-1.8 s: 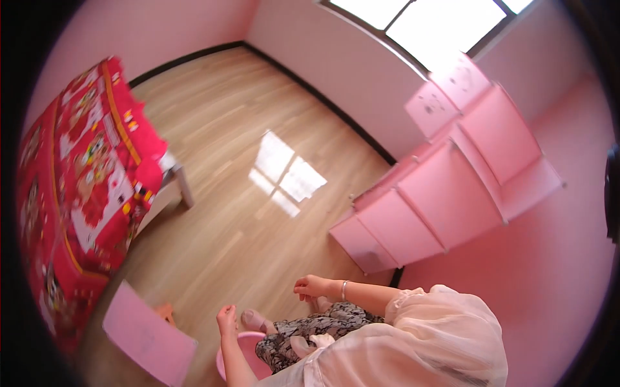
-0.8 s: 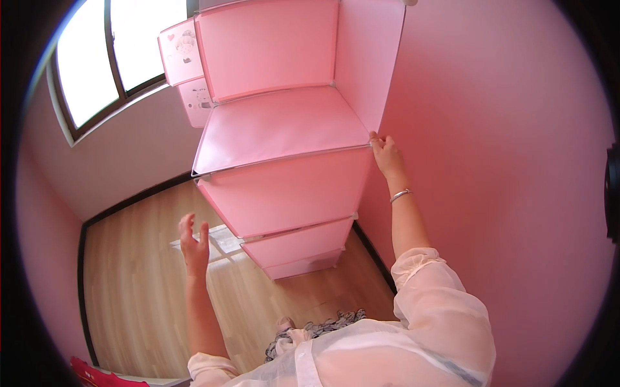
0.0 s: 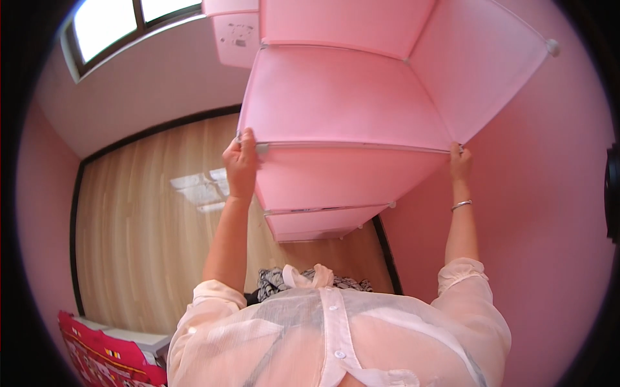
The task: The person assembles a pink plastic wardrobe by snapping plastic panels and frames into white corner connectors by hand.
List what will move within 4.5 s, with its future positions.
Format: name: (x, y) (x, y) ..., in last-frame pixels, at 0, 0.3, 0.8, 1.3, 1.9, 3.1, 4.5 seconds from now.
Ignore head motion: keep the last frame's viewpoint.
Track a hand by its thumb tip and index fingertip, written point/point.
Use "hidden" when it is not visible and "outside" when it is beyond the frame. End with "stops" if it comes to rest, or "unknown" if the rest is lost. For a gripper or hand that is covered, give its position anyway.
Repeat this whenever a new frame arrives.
white hanging rod with end hooks: hidden hidden (248, 114) (269, 162) hidden hidden hidden
plain pink shelf panel: (339, 97) (357, 97) (357, 88) (335, 98) (349, 105) (343, 100) (343, 100)
left hand: (247, 130)/(255, 150) (284, 151)/(288, 168) (287, 153)/(287, 169) (257, 155)/(260, 170) (233, 137)/(243, 158) (225, 138)/(232, 161) (231, 137)/(236, 160)
right hand: (454, 140)/(454, 155) (477, 145)/(474, 152) (480, 143)/(478, 153) (463, 145)/(462, 163) (458, 146)/(448, 165) (544, 24)/(554, 47) (543, 37)/(547, 49)

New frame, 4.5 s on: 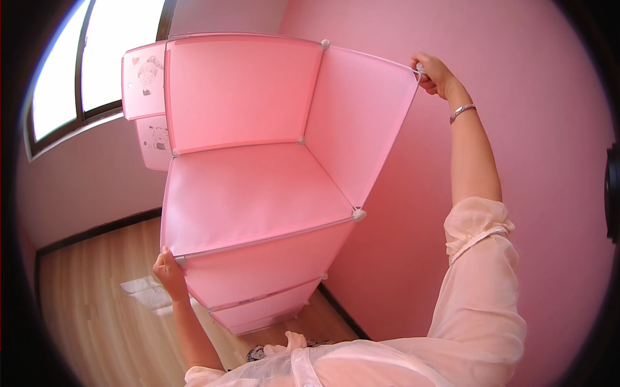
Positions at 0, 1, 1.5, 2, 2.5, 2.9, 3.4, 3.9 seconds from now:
white round corner connector: (420, 72) hidden hidden outside outside hidden hidden hidden
left hand: (163, 247)/(172, 266) (168, 253)/(176, 267) (209, 303)/(222, 301) outside outside outside outside outside
right hand: (411, 64)/(417, 74) (365, 209)/(369, 217) (272, 296)/(266, 291) outside outside outside (365, 272)/(359, 273) (483, 256)/(476, 257)

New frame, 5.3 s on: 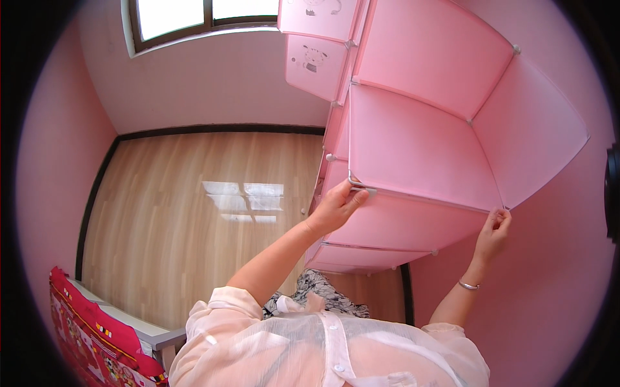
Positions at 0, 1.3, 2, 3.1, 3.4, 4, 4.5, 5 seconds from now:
white hanging rod with end hooks: hidden (353, 158) (374, 164) (317, 200) (274, 234) (260, 342) outside outside
left hand: (366, 196)/(367, 187) (321, 202)/(338, 196) (351, 110)/(351, 100) (327, 93)/(331, 104) (330, 145)/(325, 157) (315, 304)/(310, 312) (306, 363)/(304, 361) (318, 383)/(314, 381)
right hand: (496, 210)/(496, 215) (364, 210)/(361, 216) (357, 213)/(362, 217) (329, 244)/(330, 245) (271, 305)/(270, 302) (212, 382)/(208, 374) outside outside

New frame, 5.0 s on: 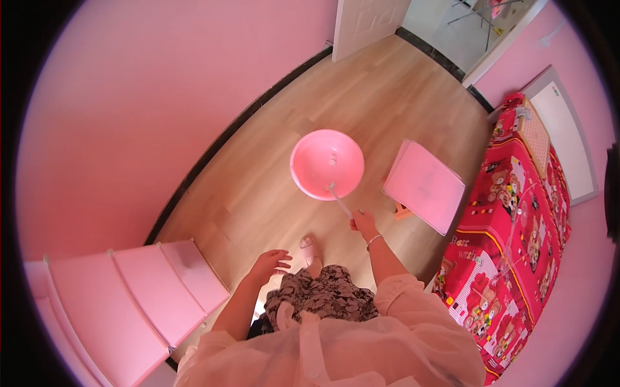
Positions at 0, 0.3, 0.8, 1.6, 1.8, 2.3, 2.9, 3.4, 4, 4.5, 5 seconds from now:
white hanging rod with end hooks: (344, 206) (338, 190) (331, 185) (329, 176) (329, 176) (329, 176) hidden hidden hidden hidden hidden
plain pink shelf panel: hidden hidden hidden hidden hidden hidden (82, 353) (73, 340) hidden (73, 336) (84, 347)
left hand: (281, 254)/(286, 254) (273, 266)/(279, 267) (294, 269)/(299, 270) (292, 291)/(297, 287) (278, 324)/(282, 317) outside (111, 386)/(111, 382) (104, 382)/(105, 381) (97, 372)/(98, 369) (102, 379)/(103, 375) (107, 377)/(102, 374)
right hand: (353, 211)/(351, 216) (342, 200)/(346, 203) (340, 204)/(345, 200) (359, 225)/(364, 231) (342, 229)/(344, 225) (209, 363)/(205, 359) (114, 382)/(105, 382) unknown

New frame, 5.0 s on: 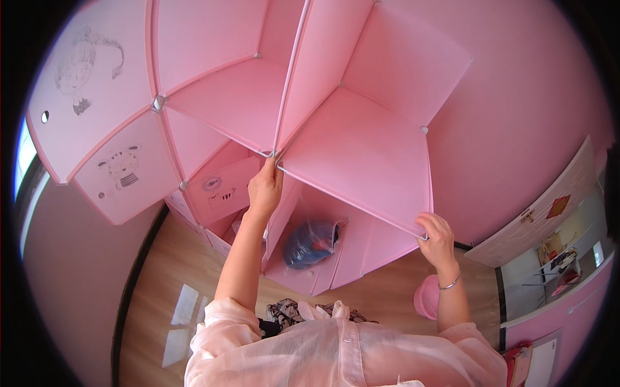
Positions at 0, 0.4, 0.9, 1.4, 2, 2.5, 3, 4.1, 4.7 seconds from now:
pink door panel with girl drawing: (92, 77) (92, 77) (92, 77) (88, 71) (108, 75) (140, 55) (152, 38) (208, 28) (235, 32)
left hand: (281, 166)/(279, 155) (287, 170)/(284, 156) (259, 189)/(254, 177) (53, 176)/(38, 184) (99, 198)/(89, 193) (143, 187)/(130, 185) (175, 179)/(156, 176) (254, 134)/(237, 127) (199, 80)/(188, 72)
right hand: (426, 233)/(423, 220) (421, 240)/(426, 226) (415, 238)/(426, 223) (412, 202)/(413, 199) (280, 206)/(286, 205) (372, 284)/(372, 286) (359, 283)/(361, 287) (338, 303)/(338, 308) (313, 253)/(316, 262)

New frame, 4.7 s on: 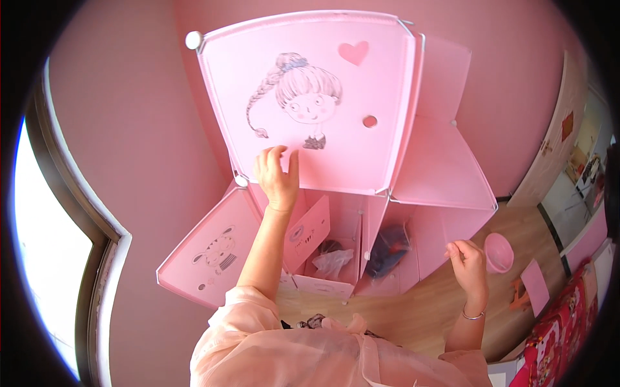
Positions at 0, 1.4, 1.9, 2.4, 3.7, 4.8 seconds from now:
pink door panel with girl drawing: (308, 102) (296, 104) stops
pink door panel with tiger drawing: (213, 252) (213, 252) (213, 252) (213, 252) (249, 240) (316, 244)
left hand: (296, 154)/(283, 150) (252, 137)/(250, 142) (229, 201)/(218, 190) (240, 175)/(227, 166) (233, 297)/(224, 281) (264, 180)/(256, 179)
right hand: (450, 244)/(451, 249) (208, 34)/(229, 20) (212, 28)/(235, 10) (202, 36)/(228, 12) (247, 195)/(267, 205) (289, 213)/(303, 215)

